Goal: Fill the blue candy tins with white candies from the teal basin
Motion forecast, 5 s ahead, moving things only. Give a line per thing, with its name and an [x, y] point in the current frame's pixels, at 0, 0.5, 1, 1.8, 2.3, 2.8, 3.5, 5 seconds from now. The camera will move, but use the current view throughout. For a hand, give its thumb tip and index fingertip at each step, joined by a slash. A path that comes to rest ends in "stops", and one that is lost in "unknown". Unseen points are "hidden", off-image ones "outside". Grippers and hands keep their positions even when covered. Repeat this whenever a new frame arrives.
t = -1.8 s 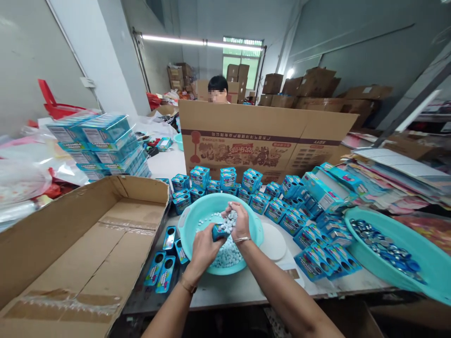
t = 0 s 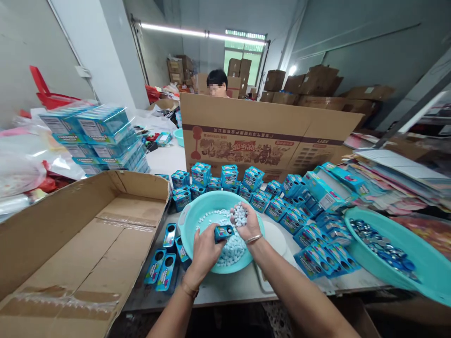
blue candy tin: [224, 232] [224, 229] [223, 232] [216, 240] [221, 234] [287, 230] [287, 230] [230, 302]
left hand: [222, 239]/[220, 226] [224, 236]/[223, 224] [224, 240]/[222, 227] [222, 247]/[216, 233] [227, 243]/[222, 229] [240, 265]/[233, 238] [246, 297]/[238, 278] [240, 309]/[227, 298]
right hand: [239, 203]/[241, 206] [238, 204]/[240, 206] [234, 209]/[235, 212] [235, 219]/[230, 219] [228, 245]/[226, 220] [291, 229]/[291, 220] [291, 233]/[290, 224] [278, 298]/[281, 293]

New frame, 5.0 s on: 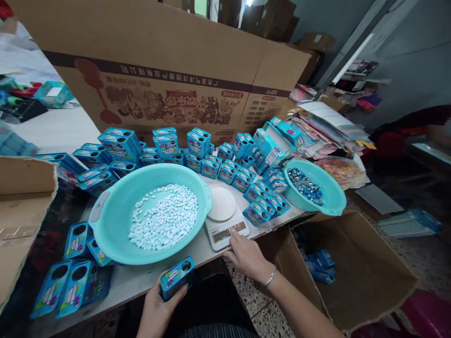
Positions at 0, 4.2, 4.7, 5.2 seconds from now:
blue candy tin: [177, 278] hidden [181, 228] [236, 194]
right hand: [226, 253]/[229, 247] [262, 222]/[259, 219] [208, 231]/[206, 197] [238, 199]/[236, 188]

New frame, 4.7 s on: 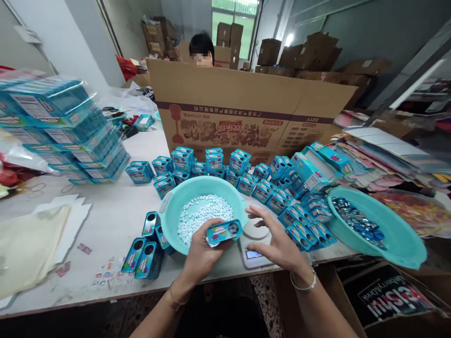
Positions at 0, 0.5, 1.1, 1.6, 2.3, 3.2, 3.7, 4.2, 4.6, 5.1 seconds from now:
blue candy tin: [223, 233] [274, 212] [259, 214] [259, 213] [259, 213] [262, 210] [262, 210] [263, 210] [260, 211] [259, 211]
handful of white candies: hidden hidden hidden hidden [204, 217] [286, 201] [279, 203] [286, 201] [296, 204] [289, 204]
left hand: [231, 240]/[225, 225] [226, 258]/[225, 232] [195, 255]/[204, 246] [201, 253]/[184, 228] [200, 253]/[178, 230] [268, 219]/[267, 203] [267, 214]/[268, 207] [272, 217]/[268, 206] [265, 215]/[260, 199] [260, 215]/[256, 200]
right hand: [249, 240]/[249, 209] [278, 217]/[276, 206] [264, 217]/[264, 205] [203, 227]/[205, 214] [193, 211]/[195, 214] [294, 186]/[290, 193] [290, 187]/[283, 197] [292, 187]/[291, 196] [301, 194]/[303, 201] [297, 192]/[295, 199]

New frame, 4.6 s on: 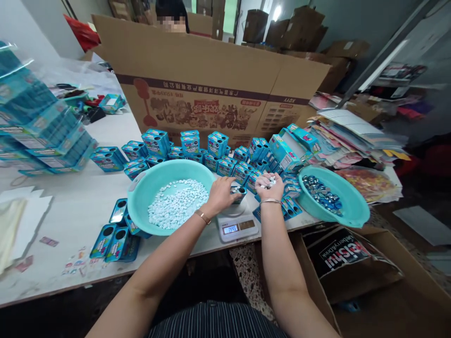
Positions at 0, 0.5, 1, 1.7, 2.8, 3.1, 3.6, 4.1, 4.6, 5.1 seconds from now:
handful of white candies: [268, 182] [262, 182] [253, 182] [269, 181] [259, 180] [260, 179] [259, 180] [258, 179] stops
left hand: [240, 194]/[236, 180] [235, 195]/[232, 181] [243, 195]/[242, 187] [239, 196]/[235, 182] [233, 196]/[235, 191] [237, 194]/[240, 192] [236, 191]/[242, 185] [239, 191]/[244, 176] stops
right hand: [273, 173]/[274, 178] [269, 171]/[267, 177] [260, 168]/[257, 176] [274, 172]/[273, 178] [266, 168]/[263, 176] [266, 168]/[264, 176] [264, 168]/[263, 176] [264, 167]/[261, 175] [264, 166]/[259, 175] [264, 165]/[257, 175]

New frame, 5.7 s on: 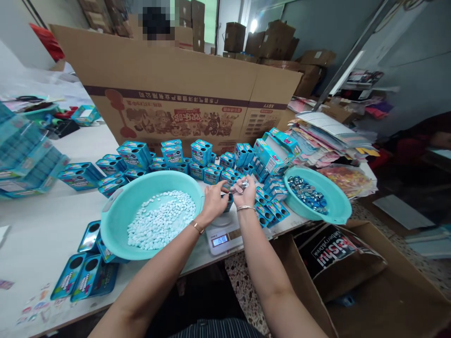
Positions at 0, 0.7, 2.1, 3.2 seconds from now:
blue candy tin: [227, 199] [224, 201] [231, 192] [22, 218]
handful of white candies: [242, 186] [283, 209] [240, 198] [246, 208]
left hand: [225, 195]/[228, 182] [226, 203]/[223, 184] [225, 198]/[232, 194] [40, 223]/[18, 203]
right hand: [248, 173]/[246, 182] [289, 195]/[289, 205] [245, 185]/[243, 193] [241, 202]/[247, 201]

